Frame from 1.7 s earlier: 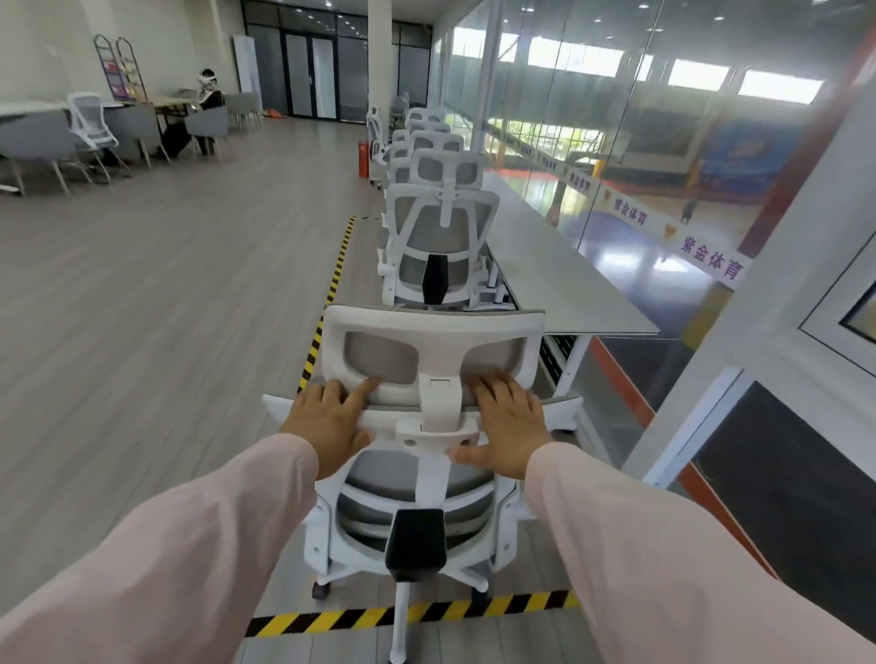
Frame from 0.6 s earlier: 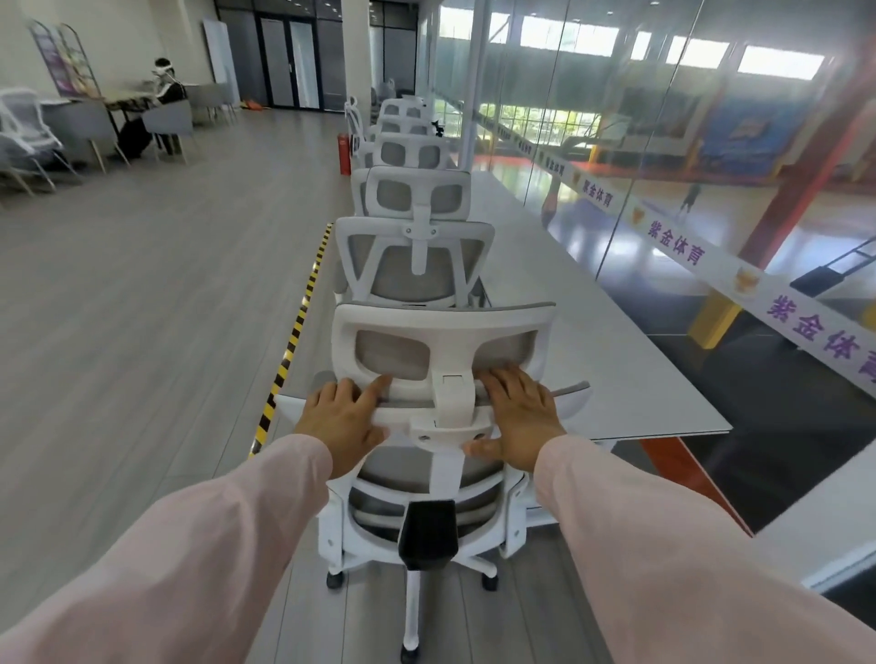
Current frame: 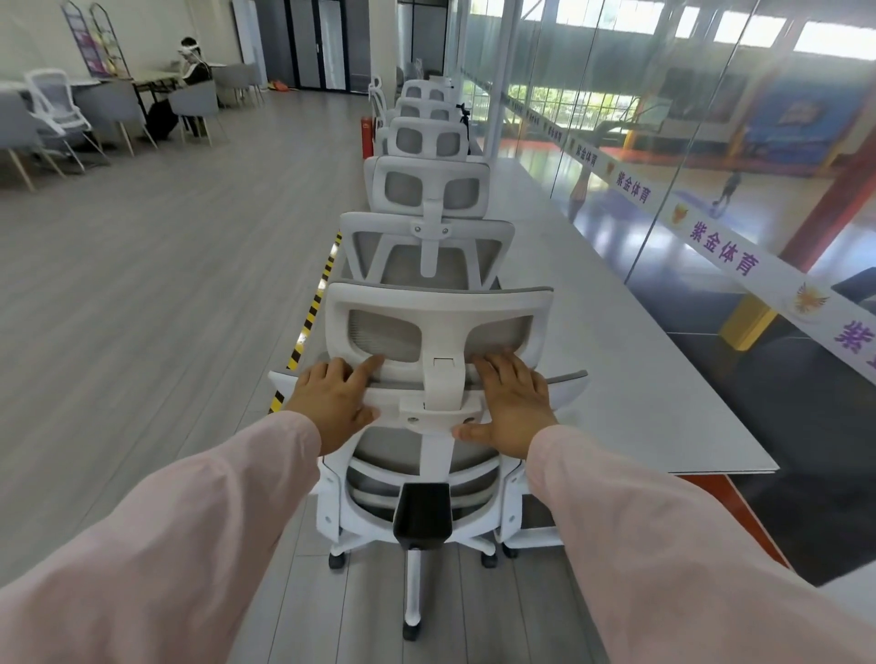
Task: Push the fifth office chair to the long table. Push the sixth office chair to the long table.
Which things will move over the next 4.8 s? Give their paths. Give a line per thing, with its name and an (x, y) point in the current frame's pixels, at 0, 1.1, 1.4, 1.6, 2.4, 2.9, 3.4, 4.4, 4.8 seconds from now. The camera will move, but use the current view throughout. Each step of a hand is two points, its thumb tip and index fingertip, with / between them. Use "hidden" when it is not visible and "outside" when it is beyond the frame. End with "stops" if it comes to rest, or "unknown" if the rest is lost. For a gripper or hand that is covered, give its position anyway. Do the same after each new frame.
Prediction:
white office chair with grey mesh: (428, 445) (368, 427) (368, 427) (368, 427) hidden hidden hidden hidden hidden
left hand: (377, 403)/(375, 348) (193, 273)/(208, 259) (121, 235)/(138, 225) (118, 224)/(132, 217) (169, 161)/(174, 160) (201, 129)/(206, 129) (248, 118)/(252, 118) (305, 105)/(310, 106) (347, 104)/(352, 104)
right hand: (453, 424)/(474, 351) (209, 215)/(229, 228) (175, 218)/(190, 226) (177, 215)/(190, 223) (217, 163)/(226, 168) (237, 132)/(243, 136) (278, 124)/(282, 127) (322, 111)/(324, 114) (360, 109)/(360, 111)

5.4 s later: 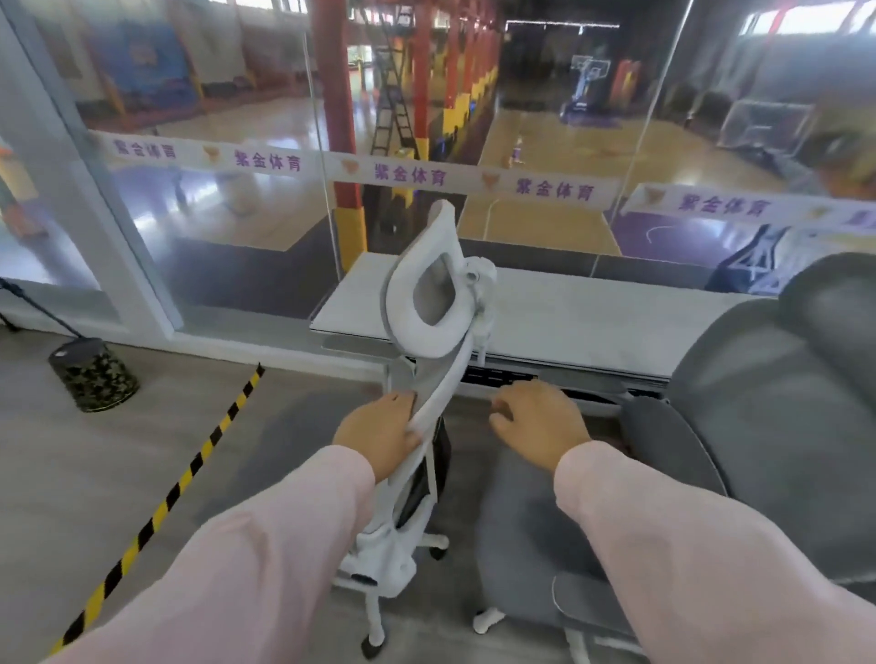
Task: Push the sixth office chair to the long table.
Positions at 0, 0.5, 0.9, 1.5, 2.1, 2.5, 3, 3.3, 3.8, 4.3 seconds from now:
white office chair with grey mesh: (408, 438) (384, 460) (303, 505) (246, 504) (228, 502) (209, 521) (198, 526) (183, 532) (362, 456) (362, 456)
left hand: (421, 428)/(415, 397) (358, 447)/(354, 443) (185, 518)/(229, 459) (37, 494)/(75, 451) outside/(15, 439) outside outside outside outside outside
right hand: (495, 409)/(498, 413) (461, 460)/(467, 459) (375, 570)/(382, 563) (202, 520)/(238, 438) (157, 541)/(193, 452) (134, 562)/(163, 473) (112, 583)/(140, 489) (87, 564)/(122, 470) outside/(136, 581) outside

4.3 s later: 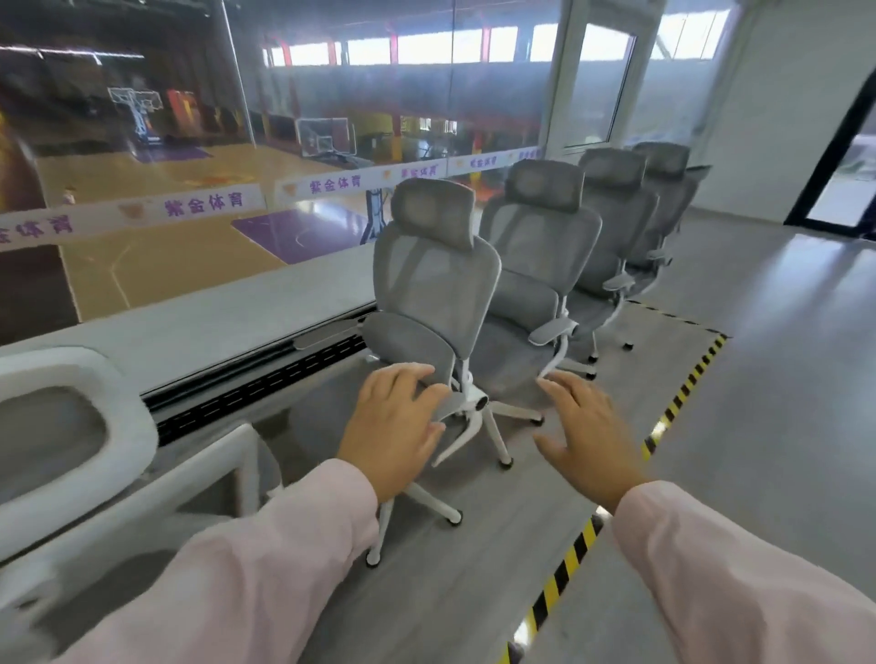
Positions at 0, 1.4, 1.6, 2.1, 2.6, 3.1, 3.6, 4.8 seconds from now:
white office chair with grey mesh: (422, 335) (422, 335) (428, 313) (436, 327) (433, 355) (430, 365) (424, 373) (431, 381)
left hand: (435, 426)/(442, 397) (512, 268)/(504, 240) (504, 266)/(498, 245) (499, 279)/(490, 246) (491, 312)/(469, 291) (446, 335)/(429, 319) (434, 336)/(410, 324) (427, 353)/(398, 343)
right hand: (533, 434)/(535, 378) (541, 261)/(532, 243) (533, 253)/(521, 237) (511, 248)/(498, 231) (491, 245)/(483, 226) (485, 271)/(479, 246) (475, 310)/(458, 257) (478, 331)/(458, 286)

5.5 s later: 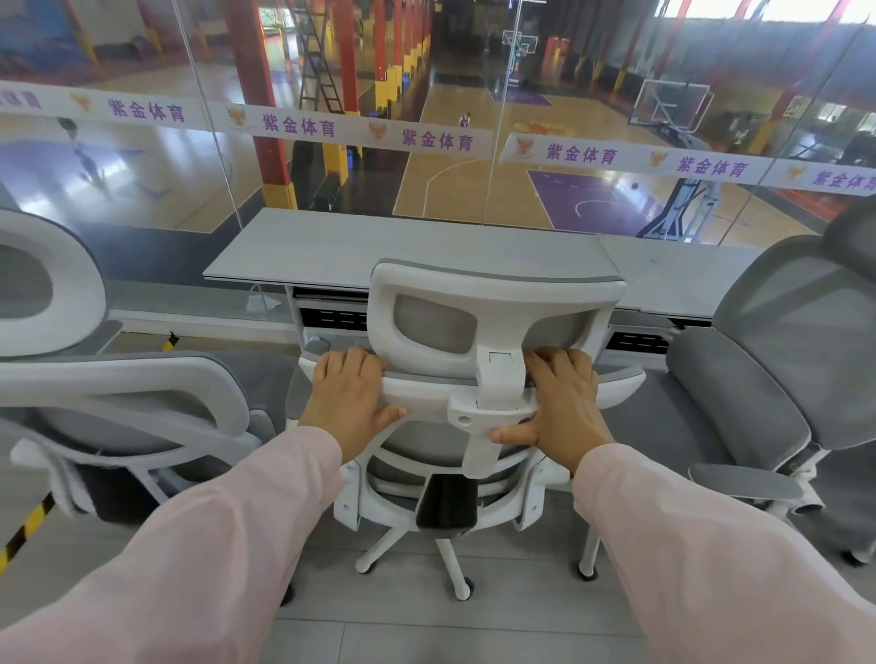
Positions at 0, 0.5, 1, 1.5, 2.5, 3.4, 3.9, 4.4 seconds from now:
white office chair with grey mesh: (449, 441) (447, 438) (450, 440) (449, 437) (412, 441) stops
white office chair with grey mesh: (760, 390) (760, 390) (760, 390) (760, 390) (760, 390) (760, 390) (758, 378) (722, 408)
left hand: (402, 407)/(375, 374) (400, 400)/(383, 358) (401, 413)/(383, 376) (414, 406)/(387, 360) outside outside outside outside
right hand: (487, 433)/(514, 353) (484, 428)/(510, 340) (536, 421)/(522, 355) (544, 413)/(523, 346) outside outside outside outside

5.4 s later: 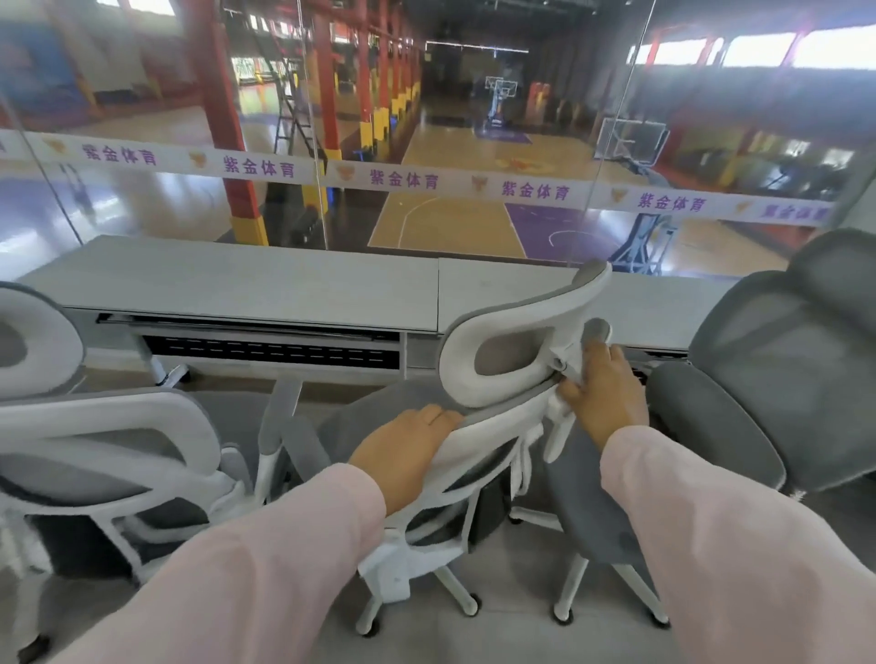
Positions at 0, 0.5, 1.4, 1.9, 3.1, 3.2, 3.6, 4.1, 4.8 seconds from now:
white office chair with grey mesh: (465, 459) (454, 477) (434, 461) (429, 463) stops
white office chair with grey mesh: (746, 418) (746, 418) (746, 418) (746, 418) (746, 418) (746, 418) (746, 418) (767, 397) (744, 455)
left hand: (418, 458)/(464, 410) (398, 454)/(389, 415) (354, 415)/(335, 380) (355, 418)/(331, 374) outside outside outside outside outside
right hand: (566, 384)/(581, 354) (506, 444)/(550, 371) (444, 447)/(478, 359) (444, 445)/(477, 355) outside outside outside outside outside

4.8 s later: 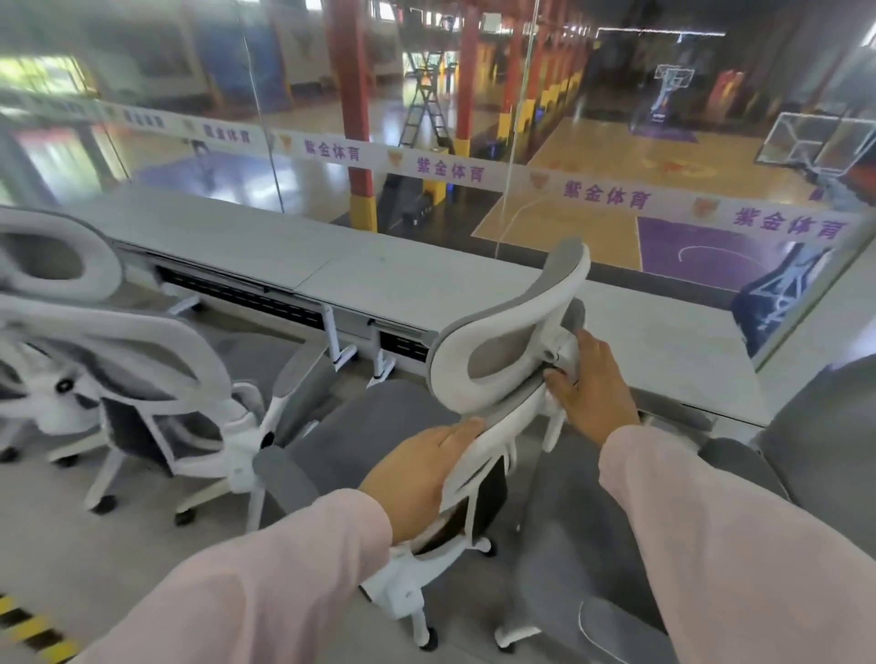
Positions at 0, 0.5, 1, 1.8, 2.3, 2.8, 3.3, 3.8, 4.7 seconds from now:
white office chair with grey mesh: (458, 472) (433, 489) (384, 522) (336, 505) (324, 449) (302, 449) (286, 449) (265, 439) (432, 642)
left hand: (444, 477)/(485, 414) (360, 489)/(417, 440) (251, 518)/(318, 489) (212, 453)/(238, 413) (228, 399)/(244, 370) (213, 411)/(229, 377) (216, 393)/(233, 366) (211, 395)/(235, 350) outside
right hand: (549, 370)/(573, 333) (524, 421)/(546, 382) (456, 496)/(496, 457) (273, 495)/(387, 405) (275, 417)/(380, 360) (255, 416)/(362, 364) (253, 414)/(349, 366) (276, 444)/(353, 366) outside

